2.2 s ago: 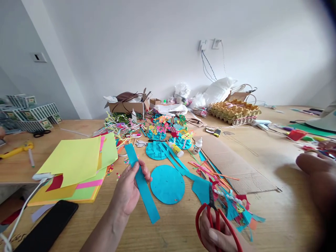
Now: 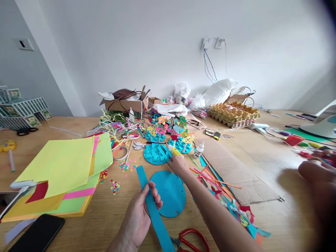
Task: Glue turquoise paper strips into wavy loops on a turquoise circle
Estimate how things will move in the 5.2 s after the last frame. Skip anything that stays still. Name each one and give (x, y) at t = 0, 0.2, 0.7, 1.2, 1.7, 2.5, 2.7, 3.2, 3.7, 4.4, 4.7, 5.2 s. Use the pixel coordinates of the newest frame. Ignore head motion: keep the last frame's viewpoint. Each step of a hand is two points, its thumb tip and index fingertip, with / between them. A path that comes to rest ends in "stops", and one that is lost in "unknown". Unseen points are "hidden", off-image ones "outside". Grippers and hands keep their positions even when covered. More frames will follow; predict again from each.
stack of turquoise paper strips: (154, 211) (154, 210) (152, 209) (153, 216) (152, 211) (153, 211) (153, 212) (146, 201) (145, 200) (143, 199) (146, 204) (141, 197)
turquoise paper strip: (167, 157) (167, 156) (168, 154) (160, 204) (154, 207) (154, 210) (154, 210) (148, 201) (147, 200) (146, 199) (150, 195) (172, 159)
left hand: (151, 184)/(153, 185) (152, 184)/(153, 185) (149, 183)/(150, 184) (147, 182)/(149, 184) (142, 181)/(148, 183) (146, 183)/(150, 184) (146, 183)/(150, 183) (141, 179)/(144, 180) (139, 179)/(142, 180) (136, 179)/(140, 178) (139, 178)/(142, 178) (133, 181)/(137, 176)
right hand: (169, 162)/(171, 163) (169, 161)/(171, 161) (172, 160)/(171, 161) (152, 193)/(154, 194) (151, 196)/(152, 200) (151, 196)/(151, 201) (151, 196)/(152, 201) (154, 206)/(154, 206) (154, 205)/(154, 206) (156, 209)/(152, 205) (165, 201)/(160, 205) (180, 165)/(179, 168)

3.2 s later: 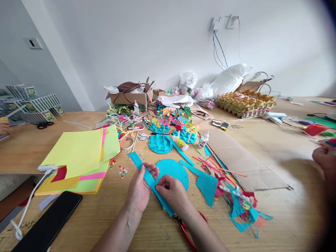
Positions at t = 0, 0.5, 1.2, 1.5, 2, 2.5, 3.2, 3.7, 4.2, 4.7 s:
stack of turquoise paper strips: (150, 183) (149, 182) (148, 182) (151, 186) (146, 180) (151, 186) (141, 187) (127, 201) (129, 203) (139, 218)
turquoise paper strip: hidden hidden hidden hidden hidden hidden hidden hidden (130, 200) (137, 194)
turquoise paper strip: (152, 183) (151, 182) (151, 182) (154, 178) (175, 147) (181, 150) stops
left hand: (146, 164)/(148, 165) (144, 164)/(146, 165) (142, 164)/(144, 163) (144, 164)/(146, 163) (139, 166)/(142, 162) (144, 169)/(147, 165) (134, 171)/(138, 168) (124, 190)/(128, 187) (127, 190)/(131, 187) (128, 194)/(130, 185)
right hand: (159, 188)/(158, 188) (158, 187)/(158, 188) (160, 190)/(156, 187) (168, 183)/(163, 186) (183, 152)/(182, 155) (188, 152)/(185, 153) (150, 213)/(151, 192) (143, 226)/(143, 215) (145, 223)/(143, 215) (154, 212)/(151, 208)

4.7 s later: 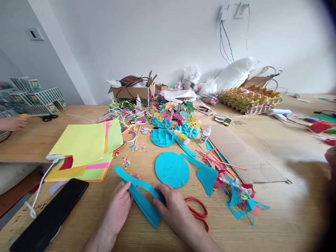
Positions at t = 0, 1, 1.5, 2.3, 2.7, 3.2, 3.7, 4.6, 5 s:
turquoise paper strip: (140, 183) (173, 187) (176, 182) (179, 172) (179, 170) (178, 167) (176, 168) stops
left hand: (132, 183)/(134, 175) (146, 174)/(160, 163) (157, 163)/(159, 160) (163, 153)/(160, 154) (163, 155)/(163, 154) (159, 159)/(165, 157) (161, 157)/(165, 159) (159, 160)/(165, 158) (159, 160)/(164, 158)
right hand: (156, 199)/(153, 195) (189, 205)/(185, 198) (190, 198)/(188, 193) (196, 189)/(193, 182) (195, 186)/(191, 184) (191, 181)/(190, 181) (190, 182)/(187, 181) (190, 188)/(185, 181) (192, 191)/(185, 181)

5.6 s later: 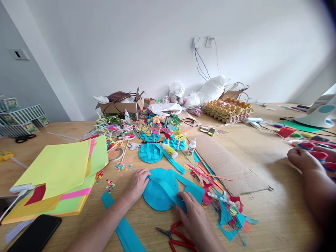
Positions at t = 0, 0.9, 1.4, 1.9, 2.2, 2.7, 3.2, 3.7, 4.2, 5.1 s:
turquoise paper strip: (166, 187) (163, 183) (162, 180) (162, 178) stops
left hand: (147, 179)/(152, 177) (147, 179)/(152, 176) (147, 179)/(152, 173) (147, 178)/(152, 176) (147, 178)/(152, 176) (147, 179)/(153, 175) (147, 178)/(152, 176) (147, 178)/(152, 175) (148, 178)/(153, 175) (153, 185)/(154, 172)
right hand: (180, 206)/(175, 197) (174, 199)/(170, 189) (172, 198)/(169, 188) (171, 197)/(168, 185) (169, 197)/(166, 184) (174, 196)/(169, 193) (174, 193)/(171, 195) (174, 193)/(172, 195) (175, 194)/(173, 195) (177, 196)/(169, 189)

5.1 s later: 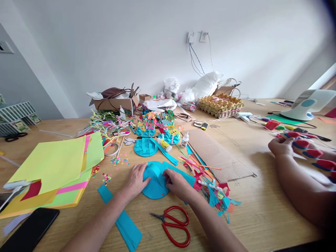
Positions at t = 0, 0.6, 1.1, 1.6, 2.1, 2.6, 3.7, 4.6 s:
left hand: (148, 177)/(149, 164) (148, 178)/(149, 165) (146, 177)/(149, 165) (149, 181)/(150, 165) (151, 184)/(147, 162) (139, 174)/(146, 165) (144, 174)/(146, 164) (143, 176)/(147, 167)
right hand: (171, 185)/(163, 179) (174, 189)/(168, 189) stops

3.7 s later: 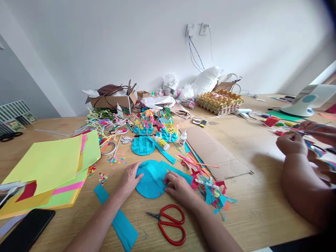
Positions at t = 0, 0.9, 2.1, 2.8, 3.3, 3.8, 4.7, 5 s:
turquoise paper strip: (153, 170) (152, 171) (154, 168) (146, 177) (128, 189) (124, 184) (143, 198) (141, 200)
turquoise paper circle: (151, 179) (151, 179) (151, 179) (150, 179) (152, 197) (149, 199) (149, 174) (155, 163)
left hand: (141, 173)/(143, 163) (140, 175)/(144, 165) (139, 171)/(145, 169) (139, 167)/(140, 169) (126, 184)/(126, 188) (124, 180)/(126, 183) (130, 191)/(134, 194) (130, 192)/(134, 191)
right hand: (167, 190)/(165, 185) (168, 188)/(164, 186) (166, 185)/(163, 183) (168, 182)/(166, 176) (169, 194)/(166, 186) (167, 196)/(166, 187) (165, 171)/(161, 165) (169, 163)/(165, 157)

